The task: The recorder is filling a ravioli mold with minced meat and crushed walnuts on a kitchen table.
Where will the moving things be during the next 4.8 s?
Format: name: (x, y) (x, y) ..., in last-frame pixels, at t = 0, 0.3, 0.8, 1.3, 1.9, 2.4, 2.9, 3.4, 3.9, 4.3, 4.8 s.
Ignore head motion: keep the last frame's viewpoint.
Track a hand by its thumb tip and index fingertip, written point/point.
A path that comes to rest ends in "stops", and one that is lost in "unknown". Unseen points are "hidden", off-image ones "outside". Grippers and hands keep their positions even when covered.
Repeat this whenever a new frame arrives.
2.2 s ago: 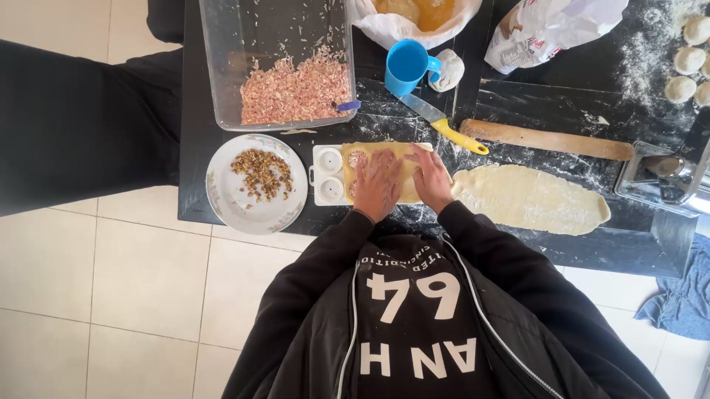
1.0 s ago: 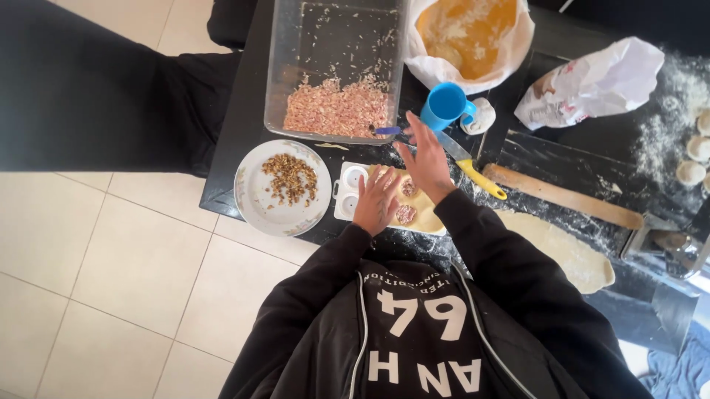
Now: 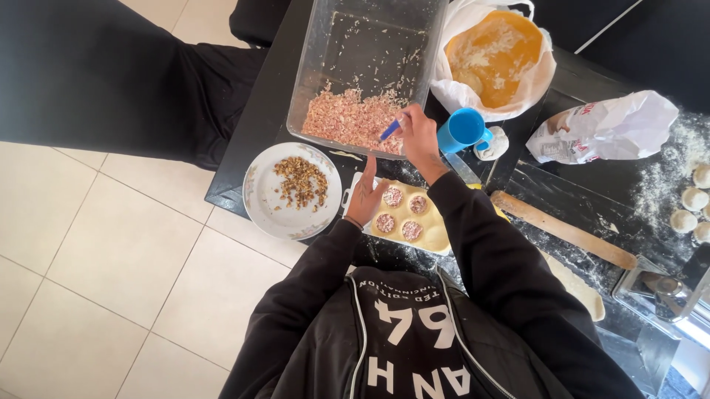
blue-handled metal spoon: (387, 133) (394, 136) (402, 132) (407, 130) (447, 156) (449, 202) (446, 203) (447, 204) (454, 204) (462, 212) (462, 215)
left hand: (387, 182)/(371, 153) (387, 188)/(373, 154) (385, 188)/(371, 157) (380, 189)/(377, 168) (387, 193)/(385, 174) (420, 223)/(415, 190) (429, 223)/(436, 193) (428, 222)/(434, 193) (427, 221)/(432, 193) (427, 223)/(433, 195) (424, 207)/(435, 197)
right hand: (400, 113)/(401, 116) (418, 113)/(415, 118) (435, 117)/(428, 121) (444, 124)/(438, 128) (488, 156)/(479, 157) (487, 202)/(480, 204) (480, 203)/(472, 207) (481, 203)/(474, 207) (486, 203)/(480, 209) (491, 216)/(487, 218) (494, 224)/(490, 225)

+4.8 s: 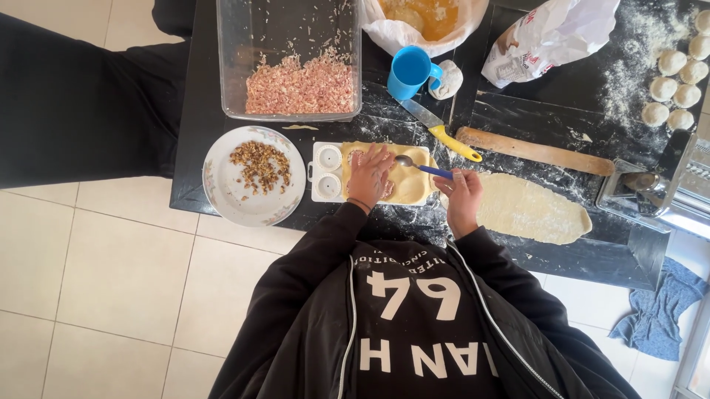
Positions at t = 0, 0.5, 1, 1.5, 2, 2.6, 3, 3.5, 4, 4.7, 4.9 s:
blue-handled metal spoon: (425, 168) (425, 169) (411, 172) (403, 171) (393, 169) (397, 167) (396, 164) (395, 164) (397, 163) (400, 170) (406, 167)
left hand: (386, 168)/(395, 155) (384, 160)/(383, 159) (369, 168)/(381, 153) (350, 174)/(356, 152) (355, 181)/(352, 145) (376, 181)/(370, 149) (369, 186)/(364, 150) (368, 187)/(367, 150) (365, 184)/(363, 148) stops
right hand: (458, 170)/(455, 172) (458, 175)/(454, 176) (423, 196)/(414, 174) (411, 182)/(407, 166) (401, 178)/(396, 164) (404, 175)/(401, 162) (404, 173)/(399, 160) (403, 171)/(399, 160) (406, 171)/(401, 158) (409, 177)/(405, 167) (414, 174)/(412, 165)

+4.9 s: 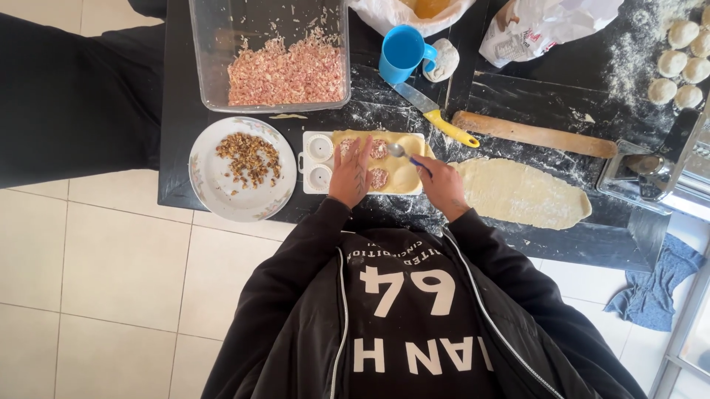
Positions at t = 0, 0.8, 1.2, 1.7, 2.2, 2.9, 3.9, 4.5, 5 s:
blue-handled metal spoon: (410, 160) (423, 157) (425, 157) (420, 159) (432, 154) (436, 154) (394, 161) (396, 162) (419, 158)
left hand: (369, 174)/(368, 138) (394, 179)/(388, 146) (392, 176)/(388, 147) (386, 174)/(379, 142) (402, 181)/(406, 151) (394, 173)/(386, 139) (367, 175)/(358, 144) (369, 177)/(362, 144) (372, 174)/(368, 144)
right hand: (420, 167)/(417, 157) (431, 165)/(426, 150) (432, 166)/(428, 151) (427, 168)/(423, 154) (438, 164)/(436, 148) (442, 165)/(442, 148) (402, 169)/(398, 155) (405, 173)/(402, 159) (426, 170)/(424, 154)

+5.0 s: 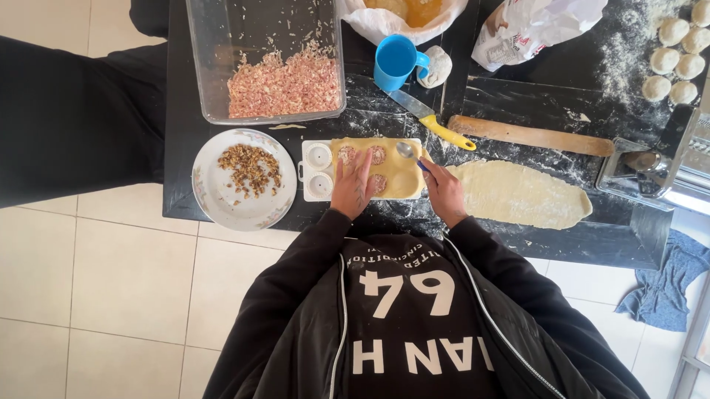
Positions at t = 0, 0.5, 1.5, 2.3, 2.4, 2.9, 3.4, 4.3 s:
blue-handled metal spoon: (418, 162) (418, 163) (417, 161) (419, 140) (420, 139) (417, 138) (420, 127) (420, 120)
left hand: (373, 178)/(367, 149) (380, 179)/(377, 146) (361, 166)/(355, 137) (394, 153)/(389, 123) (394, 149)/(388, 118) (396, 144)/(395, 117) (392, 135)/(393, 110) (367, 111)/(366, 106)
right hand: (425, 173)/(422, 158) (425, 173)/(422, 158) (424, 172)/(422, 157) (425, 154)/(423, 140) (424, 154)/(425, 137) (420, 150)/(422, 135) (425, 139)/(426, 126) (427, 131)/(426, 120)

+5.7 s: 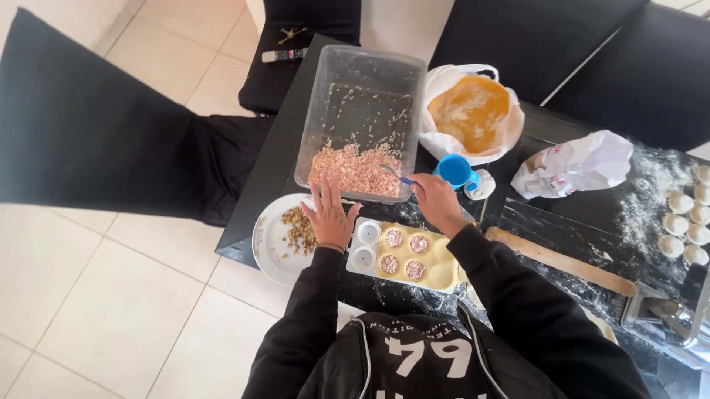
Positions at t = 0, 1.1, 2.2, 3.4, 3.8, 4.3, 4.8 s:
blue-handled metal spoon: (401, 178) (361, 188) (370, 177) (375, 180) (379, 182) (385, 180) (404, 191)
left hand: (360, 203)/(332, 176) (356, 205)/(323, 182) (347, 179)/(330, 159) (362, 158)/(351, 132) (352, 151)/(326, 127) (360, 181)/(336, 156) (369, 206)/(347, 181)
right hand: (414, 185)/(410, 178) (375, 186)/(366, 185) (381, 178)/(379, 176) (388, 183)/(384, 181) (393, 188)/(389, 188) (397, 191)/(396, 187) (422, 200)/(416, 196)

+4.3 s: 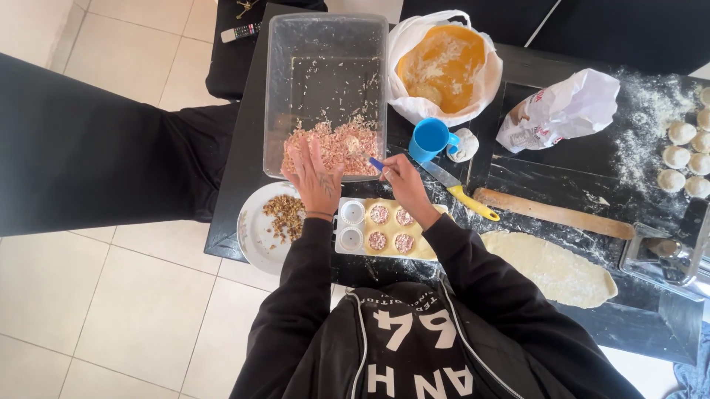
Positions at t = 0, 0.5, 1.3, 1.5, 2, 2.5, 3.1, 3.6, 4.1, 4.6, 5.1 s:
blue-handled metal spoon: (371, 160) (392, 170) (450, 250) (450, 250) (447, 248) (449, 247) (450, 248) (466, 251) (472, 240) (389, 165) (364, 161)
left hand: (343, 164)/(313, 139) (355, 193)/(328, 167) (422, 242)/(413, 212) (428, 241)/(419, 213) (443, 234)/(428, 203) (442, 235)/(428, 204) (434, 233)/(427, 205) (436, 233)/(428, 205) (414, 211)/(398, 185) (357, 216)/(353, 203) (311, 238)/(307, 228)
right hand: (385, 169)/(384, 165) (412, 178)/(406, 173) (469, 259)/(462, 255) (468, 257)/(460, 253) (460, 255)/(455, 250) (463, 254)/(467, 253) (465, 254)/(465, 256) (482, 258)/(482, 258) (490, 247)/(492, 249) (405, 175)/(409, 169) (371, 163)/(376, 155)

